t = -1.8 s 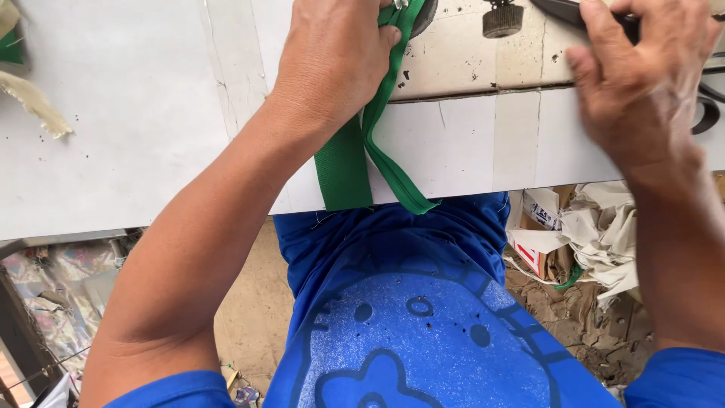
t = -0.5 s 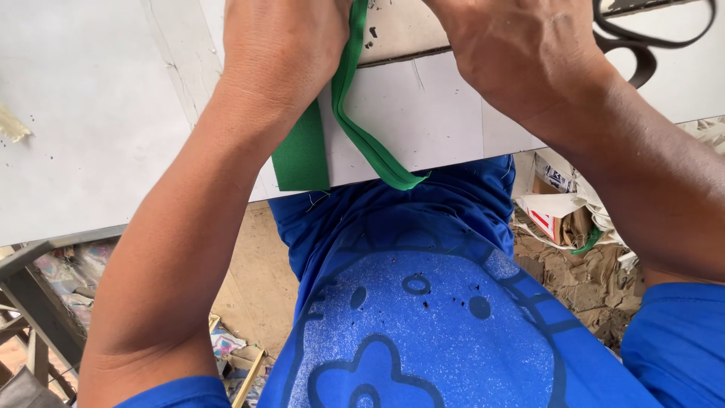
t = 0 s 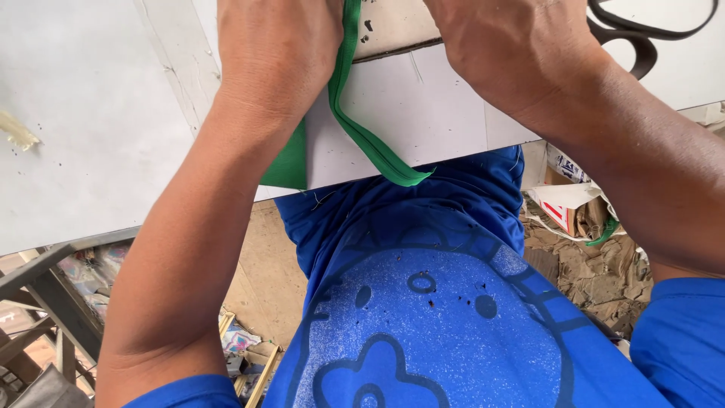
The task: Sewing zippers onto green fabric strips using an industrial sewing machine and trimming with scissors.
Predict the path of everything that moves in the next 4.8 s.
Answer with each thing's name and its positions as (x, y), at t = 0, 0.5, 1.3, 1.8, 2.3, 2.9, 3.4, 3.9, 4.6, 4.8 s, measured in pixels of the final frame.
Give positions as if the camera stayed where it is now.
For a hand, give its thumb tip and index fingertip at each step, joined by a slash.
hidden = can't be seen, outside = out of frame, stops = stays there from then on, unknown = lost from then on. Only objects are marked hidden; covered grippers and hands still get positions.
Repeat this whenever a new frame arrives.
green fabric strip: hidden hidden (296, 177) (289, 165) (296, 189) (321, 178) (315, 180) (321, 161) (351, 75) (353, 77)
green zipper: hidden (339, 85) (357, 115) (350, 90) (372, 84) (371, 79) (373, 79) (367, 68) (379, 47) (380, 54)
large black scissors: (600, 11) (600, 11) outside outside stops

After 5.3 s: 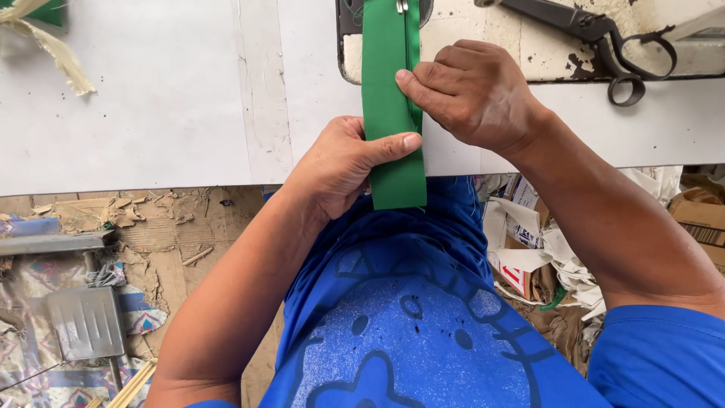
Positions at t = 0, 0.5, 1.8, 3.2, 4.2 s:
left hand: (418, 142)/(412, 141) (403, 173)/(401, 180) (422, 178)/(417, 189) (426, 226)/(402, 193) (394, 197)/(402, 199)
right hand: (415, 77)/(403, 78) (409, 140)/(400, 133) (433, 163)/(420, 136) (405, 160)/(403, 144) (409, 161)/(403, 150)

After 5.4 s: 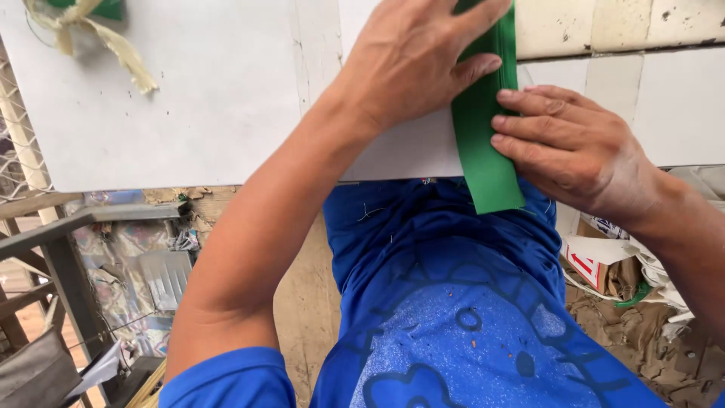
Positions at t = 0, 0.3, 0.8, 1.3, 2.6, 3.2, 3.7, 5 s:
green fabric strip: (481, 96) (477, 97) (476, 86) (473, 66) (469, 19) (473, 21) outside outside
green zipper: (509, 62) (505, 59) (508, 46) (510, 32) (499, 44) (502, 39) (496, 33) (495, 25)
right hand: (504, 157)/(496, 145) (500, 149)/(491, 142) (492, 139)/(485, 127) (497, 109)/(485, 99) (490, 65)/(485, 63) (492, 79)/(491, 68) (491, 45)/(489, 35) outside

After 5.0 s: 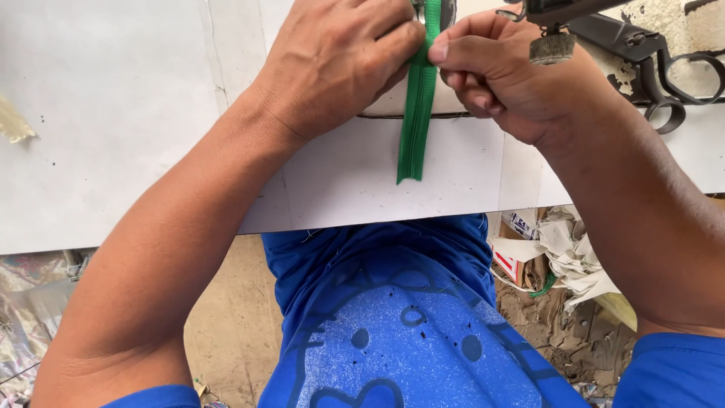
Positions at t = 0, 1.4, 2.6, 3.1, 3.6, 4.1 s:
green fabric strip: (412, 51) (403, 17) (397, 14) (397, 32) outside (404, 0)
green zipper: (421, 85) (419, 90) (434, 82) (431, 79) (426, 54) (423, 60)
left hand: (412, 30)/(392, 51) (421, 55)/(383, 74) (403, 70)/(386, 97) (415, 88)/(388, 103) (389, 52)/(367, 74) (398, 42)/(379, 54)
right hand: (433, 53)/(448, 56) (440, 46)/(450, 80) (427, 115)/(431, 101) (424, 112)/(425, 100) (425, 66)/(426, 48) (425, 65)/(425, 42)

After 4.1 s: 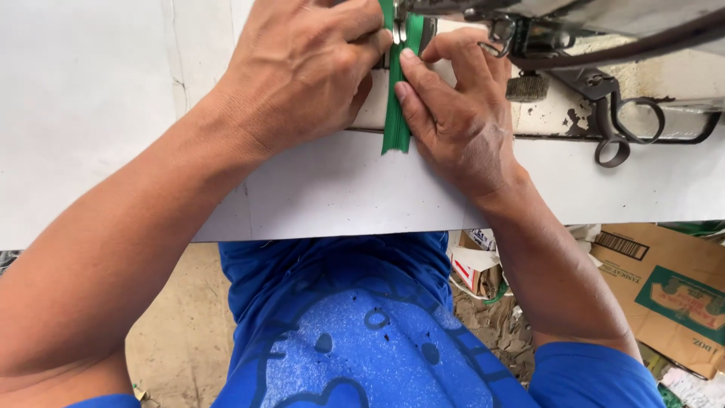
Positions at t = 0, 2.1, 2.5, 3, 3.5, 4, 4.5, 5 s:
green fabric strip: (385, 11) (346, 30) (213, 40) (215, 32) (230, 48) (194, 86) (209, 71) (164, 32)
green zipper: (400, 74) (359, 3) (263, 4) outside (272, 6) (258, 44) (240, 42) (179, 6)
left hand: (376, 53)/(356, 63) (339, 37)/outside (370, 76)/(392, 53) (382, 89)/(387, 59) (410, 75)/(376, 86) (387, 115)/(400, 87) (379, 129)/(384, 84) (390, 90)/(383, 45)
right hand: (401, 79)/(403, 56) (581, 145)/(582, 138) (455, 74)/(441, 81) (418, 53)/(415, 66) (416, 70)/(423, 86) (410, 102)/(420, 81) (415, 102)/(417, 77) (499, 105)/(530, 82)

